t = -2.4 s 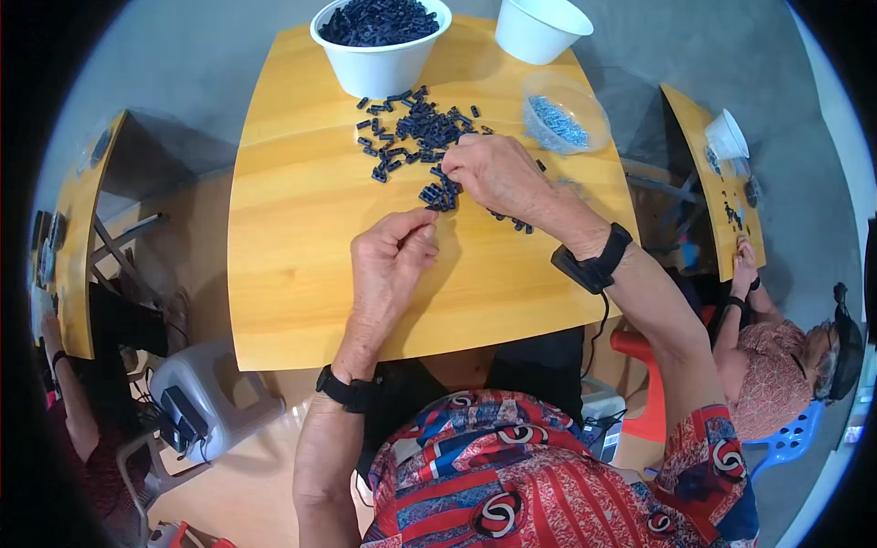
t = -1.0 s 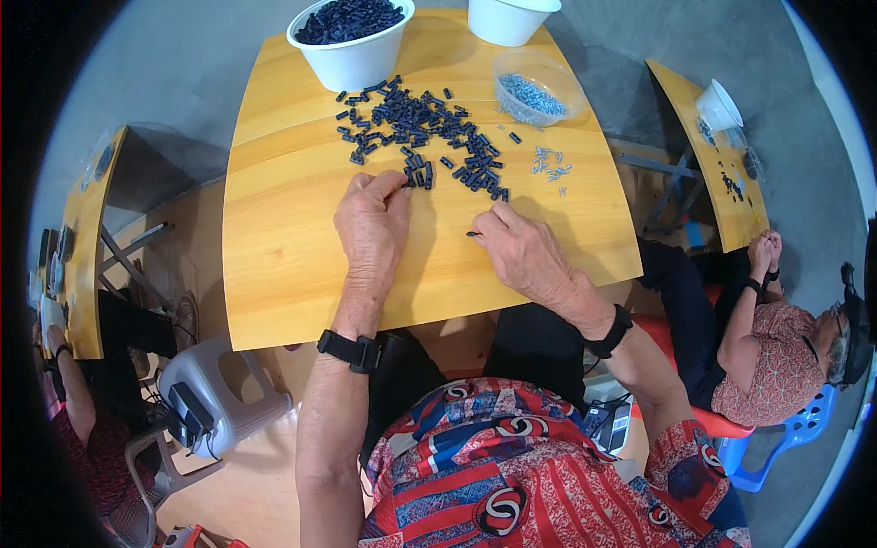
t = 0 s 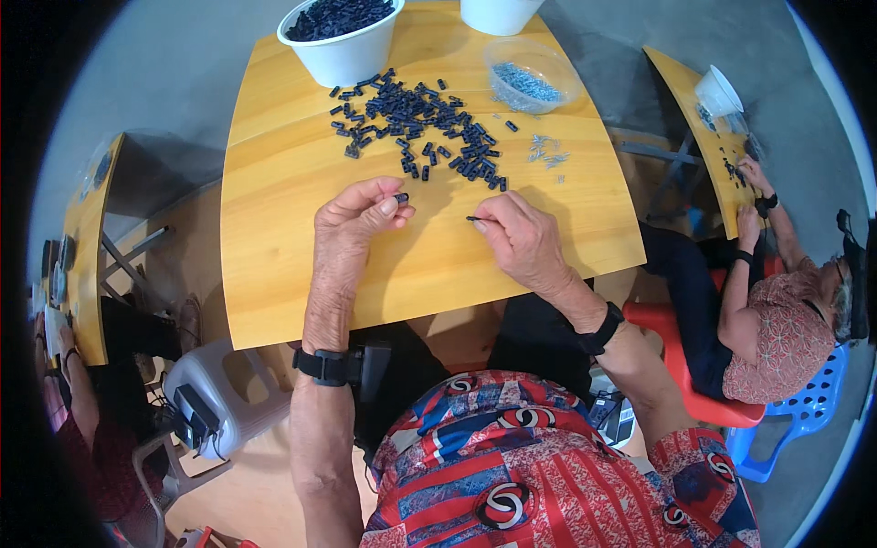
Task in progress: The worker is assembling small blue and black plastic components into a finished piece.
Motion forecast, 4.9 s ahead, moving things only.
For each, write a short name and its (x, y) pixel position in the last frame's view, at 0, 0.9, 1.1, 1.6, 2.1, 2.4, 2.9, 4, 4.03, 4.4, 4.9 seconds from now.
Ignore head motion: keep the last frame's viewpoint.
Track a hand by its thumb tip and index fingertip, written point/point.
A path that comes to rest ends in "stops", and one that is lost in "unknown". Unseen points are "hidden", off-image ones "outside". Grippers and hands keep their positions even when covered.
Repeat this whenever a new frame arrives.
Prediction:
small black plastic housing: (401, 199) (413, 209) (413, 216) (415, 216) (415, 218) (415, 218) (414, 217) (437, 228) stops
tiny blue spring pin: (560, 179) (560, 179) (560, 179) (560, 179) (561, 180) (560, 180) (561, 182) (461, 225) (463, 222) (439, 218) (435, 219)
left hand: (389, 203)/(393, 188) (405, 217)/(413, 205) (409, 224)/(417, 211) (409, 225)/(417, 214) (407, 227)/(417, 215) (407, 228)/(416, 216) (407, 225)/(415, 215) (427, 236)/(438, 226) stops
right hand: (482, 227)/(487, 220) (489, 224)/(486, 212) (486, 229)/(479, 217) (493, 224)/(488, 214) (570, 186)/(565, 180) (568, 185)/(563, 177) (568, 185)/(564, 182) (468, 225)/(457, 220) (468, 222)/(457, 217) (446, 218)/(439, 214) (444, 220)/(440, 216)

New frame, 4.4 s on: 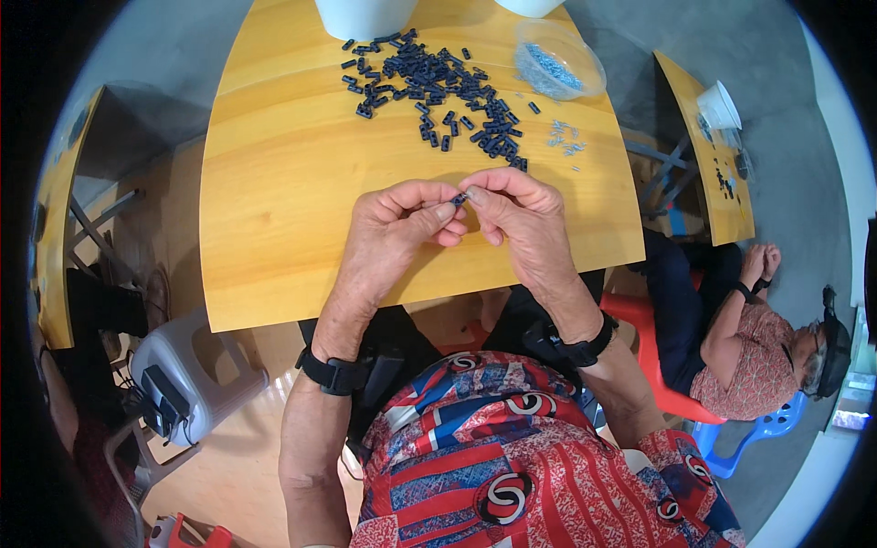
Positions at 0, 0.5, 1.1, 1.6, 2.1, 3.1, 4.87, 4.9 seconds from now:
left hand: (447, 208)/(457, 199) (449, 207)/(459, 199) (448, 204)/(455, 197) (450, 212)/(457, 201) (453, 211)/(460, 206) (451, 222)/(460, 217) stops
right hand: (473, 195)/(463, 190) (468, 197)/(463, 192) (472, 203)/(465, 189) (476, 203)/(463, 197) (471, 203)/(462, 201) (473, 210)/(467, 211) (478, 205)/(472, 203) (478, 205)/(473, 203)

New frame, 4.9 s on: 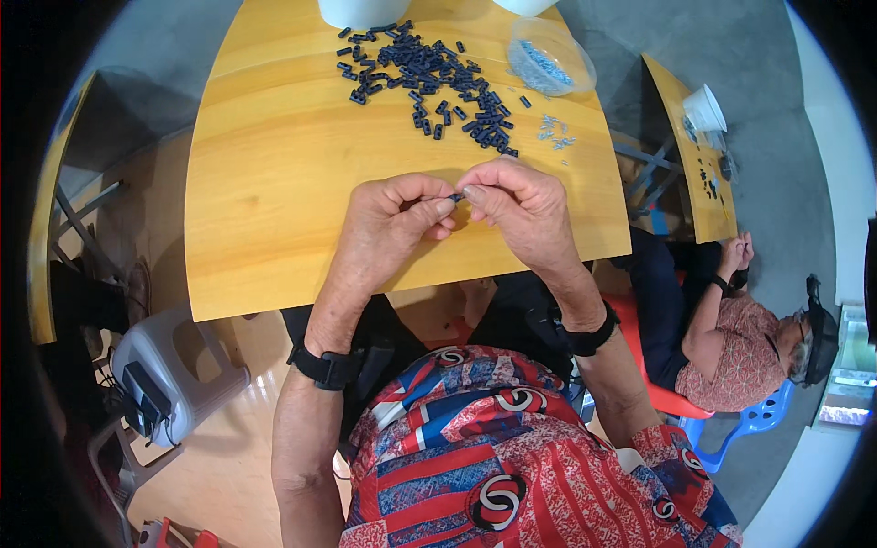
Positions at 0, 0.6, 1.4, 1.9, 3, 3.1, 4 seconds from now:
small black plastic housing: (455, 197) (446, 197) (448, 191) (441, 185) stops
tiny blue spring pin: (462, 195) (458, 191) (453, 187) hidden (448, 173) (448, 172) hidden
left hand: (445, 201)/(453, 201) (442, 201)/(450, 198) (440, 197)/(447, 194) (431, 191)/(438, 187) stops
right hand: (470, 193)/(464, 190) (460, 193)/(458, 194) (461, 184)/(462, 179) (450, 177)/(452, 180) (456, 177)/(451, 173) stops

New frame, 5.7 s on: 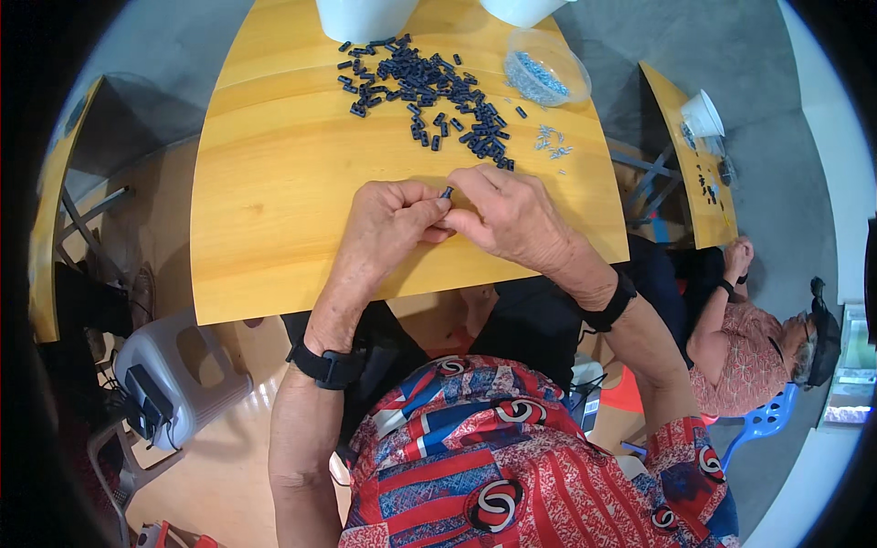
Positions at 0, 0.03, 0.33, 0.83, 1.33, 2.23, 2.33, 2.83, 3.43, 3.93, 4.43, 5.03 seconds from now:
small black plastic housing: (445, 193) (446, 193) (440, 213) hidden hidden hidden hidden hidden hidden hidden hidden hidden
left hand: (441, 204)/(450, 213) (441, 205)/(450, 213) (440, 214)/(447, 224) (432, 220)/(445, 223) (440, 214)/(446, 222) (441, 226)/(446, 220) (439, 221)/(445, 217) (424, 149)/(430, 141) (415, 152)/(420, 147) (438, 164)/(446, 155) (478, 182)/(491, 169) (417, 168)/(442, 159)
right hand: (450, 216)/(468, 197) (449, 217)/(467, 198) (446, 233)/(462, 219) (447, 243)/(454, 226) (451, 234)/(459, 215) (622, 171)/(624, 152) (629, 166)/(629, 150) (530, 130)/(523, 118) (490, 130)/(482, 114) (463, 106)/(456, 91) (485, 128)/(478, 117) (488, 143)/(480, 134)

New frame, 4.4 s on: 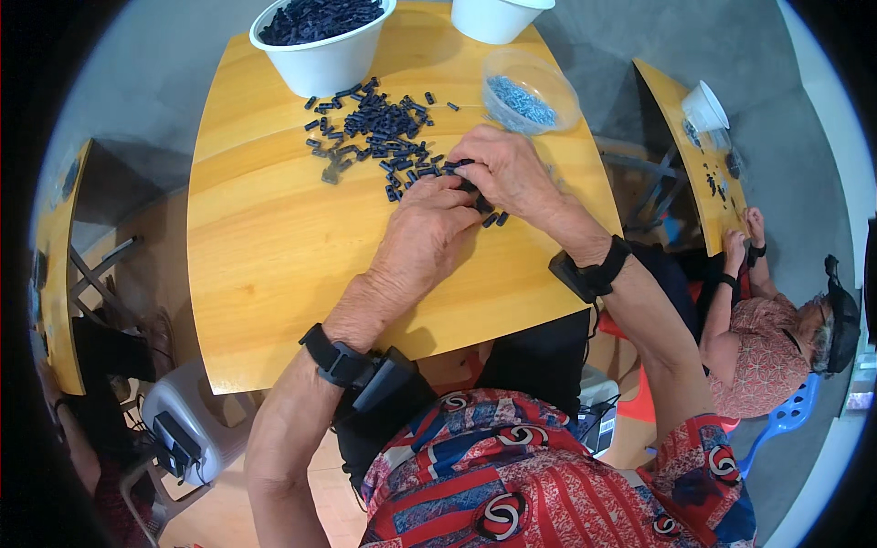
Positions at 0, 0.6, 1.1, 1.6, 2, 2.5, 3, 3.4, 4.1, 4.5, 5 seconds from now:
small black plastic housing: hidden hidden (346, 205) (340, 206) (335, 208) (358, 228) (384, 250) (406, 268) (419, 274) (422, 275) (428, 277)
tiny blue spring pin: (555, 210) (555, 210) (555, 210) (555, 210) (555, 210) (555, 210) (555, 210) (555, 210) (555, 206) (551, 206) (453, 278)
left hand: (462, 233)/(475, 219) (398, 226)/(420, 217) (380, 251)/(387, 243) (328, 232)/(327, 215) (338, 217)/(331, 197) (346, 252)/(346, 230) (360, 268)/(359, 257) (403, 279)/(402, 267) (415, 287)/(418, 275) (416, 286)/(418, 274) (421, 285)/(425, 273)
right hand: (466, 170)/(458, 159) (469, 190)/(460, 180) (455, 188)/(452, 177) (467, 199)/(461, 186) (463, 177)/(460, 172) (450, 186)/(452, 178) (438, 192)/(440, 186) (485, 251)/(482, 247) (566, 214)/(567, 205) (555, 210)/(558, 203) (464, 279)/(460, 274)

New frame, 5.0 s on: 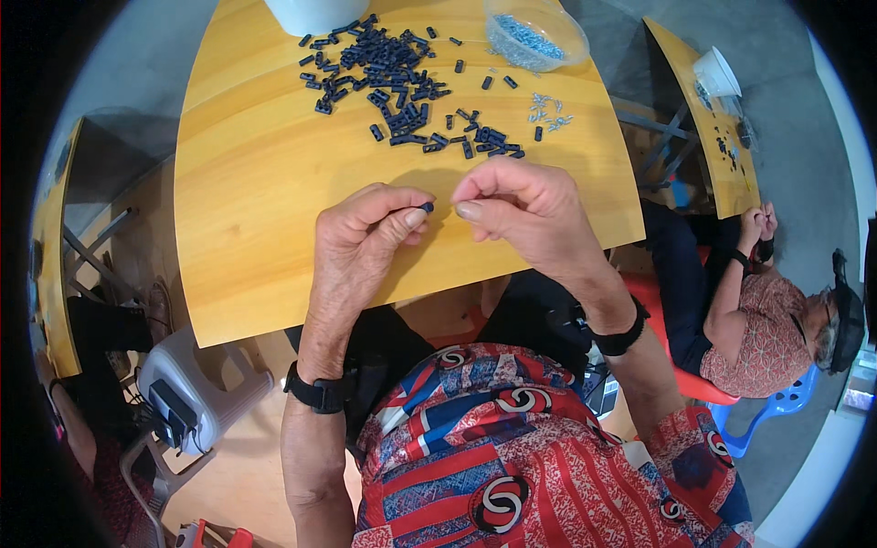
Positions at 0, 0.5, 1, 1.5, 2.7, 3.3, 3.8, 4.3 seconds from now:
small black plastic housing: (426, 208) (415, 201) (408, 215) (424, 210) (427, 218) (423, 213) (425, 217) (422, 220)
tiny blue spring pin: (454, 207) (438, 207) (400, 246) (424, 234) (433, 219) (429, 214) (429, 220) hidden
left hand: (418, 217)/(423, 204) (411, 211)/(417, 196) (397, 218)/(398, 205) (404, 217)/(407, 209) (411, 226)/(412, 215) (414, 227)/(415, 212) (417, 229)/(418, 217) (417, 228)/(419, 219)
right hand: (466, 207)/(461, 202) (449, 207)/(443, 203) (409, 239)/(400, 233) (431, 227)/(425, 217) (440, 216)/(431, 205) (439, 212)/(430, 198) (440, 214)/(431, 201) (432, 216)/(419, 207)

